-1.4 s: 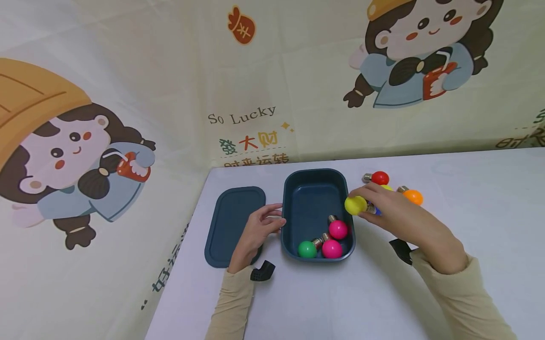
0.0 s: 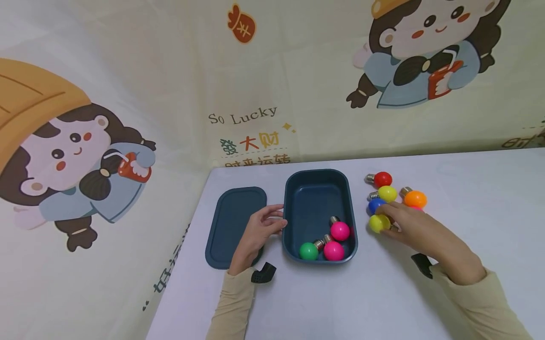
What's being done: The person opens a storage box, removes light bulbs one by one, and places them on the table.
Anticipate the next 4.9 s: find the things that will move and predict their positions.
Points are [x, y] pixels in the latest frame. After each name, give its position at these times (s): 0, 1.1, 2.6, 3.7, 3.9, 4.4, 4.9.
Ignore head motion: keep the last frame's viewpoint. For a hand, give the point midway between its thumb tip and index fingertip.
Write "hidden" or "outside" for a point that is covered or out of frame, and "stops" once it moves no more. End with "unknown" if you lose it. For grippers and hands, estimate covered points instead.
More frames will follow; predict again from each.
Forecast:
right hand: [381, 229] [385, 229] [348, 229] [336, 237] [336, 238] [337, 238] [332, 235]

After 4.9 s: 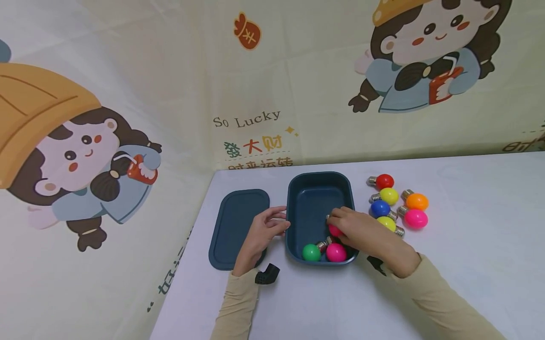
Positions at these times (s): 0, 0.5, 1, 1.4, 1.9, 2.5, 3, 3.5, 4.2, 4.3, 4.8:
pink light bulb: [336, 229] [338, 223] [347, 219] [359, 216] [380, 210] [406, 205] [426, 204] [439, 206] [436, 211] stops
right hand: [334, 237] [338, 232] [348, 226] [359, 222] [379, 217] [409, 214] [427, 213] [440, 215] [437, 220] [436, 219] [432, 220]

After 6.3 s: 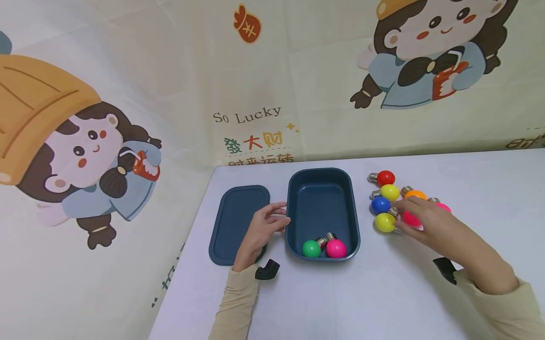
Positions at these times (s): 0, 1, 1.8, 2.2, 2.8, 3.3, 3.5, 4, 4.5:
pink light bulb: [336, 248] [336, 248] [336, 248] [335, 246] [333, 244] [333, 239] [333, 237] [337, 230] [345, 222]
right hand: [397, 220] [357, 231] [335, 247] [331, 248] [328, 248] [327, 246] [328, 245] [333, 238] [342, 228]

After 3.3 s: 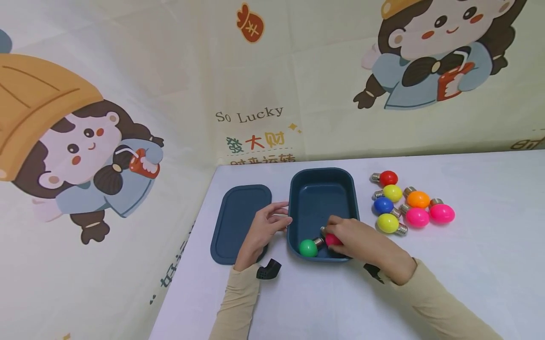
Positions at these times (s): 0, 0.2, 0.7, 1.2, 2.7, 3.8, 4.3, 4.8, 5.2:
pink light bulb: [334, 240] [334, 238] [339, 231] [347, 223] [403, 218] [434, 193] stops
right hand: [328, 246] [329, 246] [334, 239] [344, 229] [401, 225] [434, 200] [434, 194] stops

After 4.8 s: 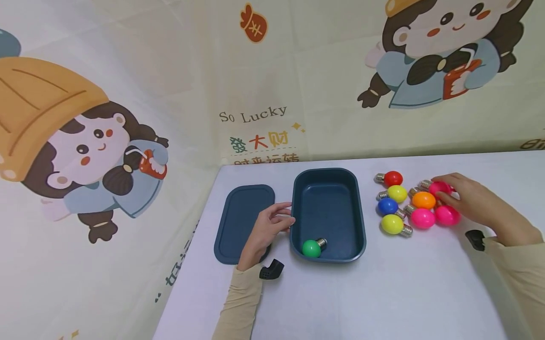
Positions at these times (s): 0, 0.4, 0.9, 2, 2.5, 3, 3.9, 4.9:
right hand: [439, 193] [438, 192] [447, 192] [419, 208] [392, 218] [366, 222] [330, 237] [311, 250]

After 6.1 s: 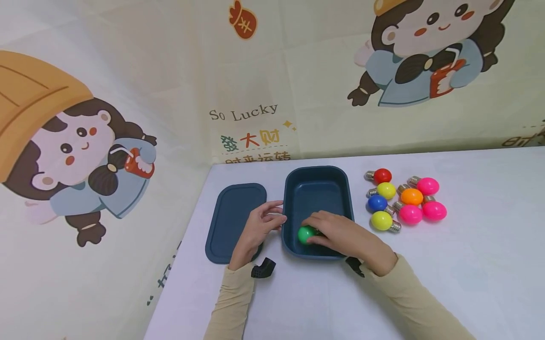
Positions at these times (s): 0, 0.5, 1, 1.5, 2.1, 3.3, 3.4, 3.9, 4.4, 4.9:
green light bulb: [307, 235] [315, 226] [329, 215] [345, 206] [370, 195] [400, 182] [401, 182] [404, 179] [401, 179] [397, 180]
right hand: [306, 239] [313, 230] [329, 222] [347, 212] [374, 201] [403, 189] [403, 188] [405, 186] [402, 185] [399, 185]

